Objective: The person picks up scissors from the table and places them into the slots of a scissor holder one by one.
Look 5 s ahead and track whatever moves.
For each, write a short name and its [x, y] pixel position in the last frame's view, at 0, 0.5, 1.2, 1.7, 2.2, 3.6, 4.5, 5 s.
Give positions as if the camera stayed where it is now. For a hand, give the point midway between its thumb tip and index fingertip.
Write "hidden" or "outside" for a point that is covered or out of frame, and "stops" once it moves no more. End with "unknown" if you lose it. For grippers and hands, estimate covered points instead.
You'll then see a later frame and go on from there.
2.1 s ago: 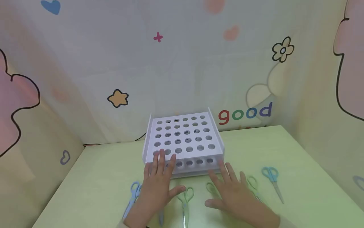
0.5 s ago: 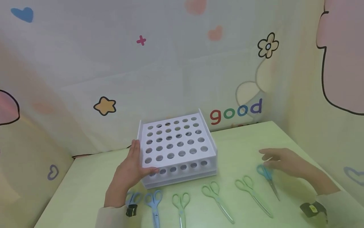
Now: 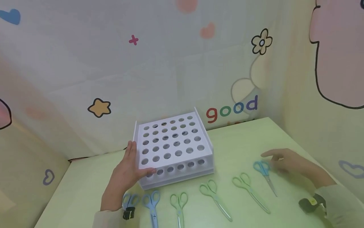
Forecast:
small teal-handled scissors: [265, 174] [265, 174] [264, 174] [263, 170] [261, 161] [229, 130] [204, 134] [202, 139]
right hand: [262, 156] [260, 161] [262, 165] [264, 161] [261, 148] [234, 119] [208, 126] [206, 130]

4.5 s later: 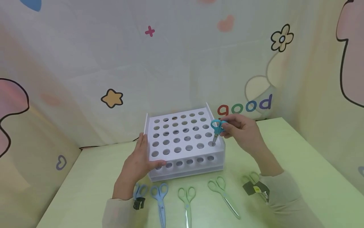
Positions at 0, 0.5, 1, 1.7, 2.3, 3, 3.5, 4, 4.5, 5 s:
small teal-handled scissors: [217, 131] [215, 136] [213, 139] [212, 141] stops
right hand: [221, 123] [218, 127] [216, 132] [214, 136] [213, 134] [213, 135] [214, 131] [224, 124] [232, 124] [243, 137]

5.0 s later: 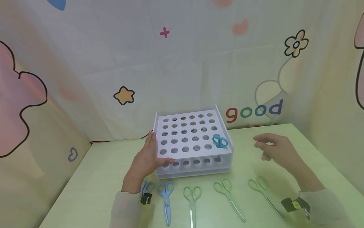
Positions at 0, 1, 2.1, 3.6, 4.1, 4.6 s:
light green scissors: [264, 194] [264, 194] [265, 194] [263, 186] [262, 181] [264, 177]
right hand: [252, 140] [256, 170] [259, 178] [261, 172] [259, 162] [258, 155]

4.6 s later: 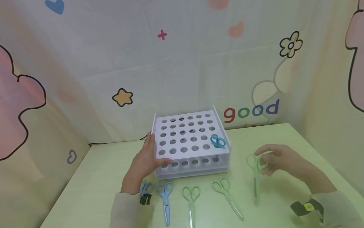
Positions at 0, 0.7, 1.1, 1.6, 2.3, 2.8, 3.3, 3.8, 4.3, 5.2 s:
light green scissors: [257, 172] [252, 165] [248, 159] [236, 148] [211, 136] [203, 134] [198, 137] [196, 140] stops
right hand: [255, 154] [254, 149] [251, 144] [241, 135] [218, 125] [209, 126] [205, 129] [201, 132] [200, 133] [199, 136]

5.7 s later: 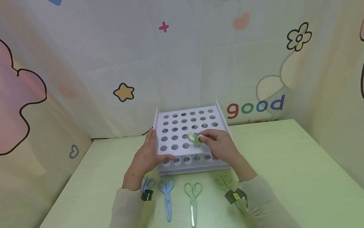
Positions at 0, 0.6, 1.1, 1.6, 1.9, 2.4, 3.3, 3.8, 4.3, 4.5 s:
right hand: [200, 137] [200, 138] [200, 138] [212, 129] [220, 130] [229, 151] [226, 170] [225, 174] [229, 175] [230, 176]

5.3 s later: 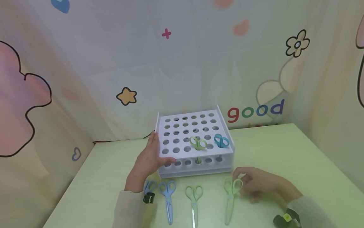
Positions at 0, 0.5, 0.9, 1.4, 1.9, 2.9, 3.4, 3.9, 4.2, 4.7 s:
light green scissors: [231, 197] [228, 183] [225, 177] [214, 164] [198, 150] [181, 135] [176, 140] [174, 143] [173, 144] [174, 147]
right hand: [235, 182] [231, 166] [227, 157] [220, 145] [208, 133] [190, 125] [183, 130] [180, 135] [179, 137] [179, 141]

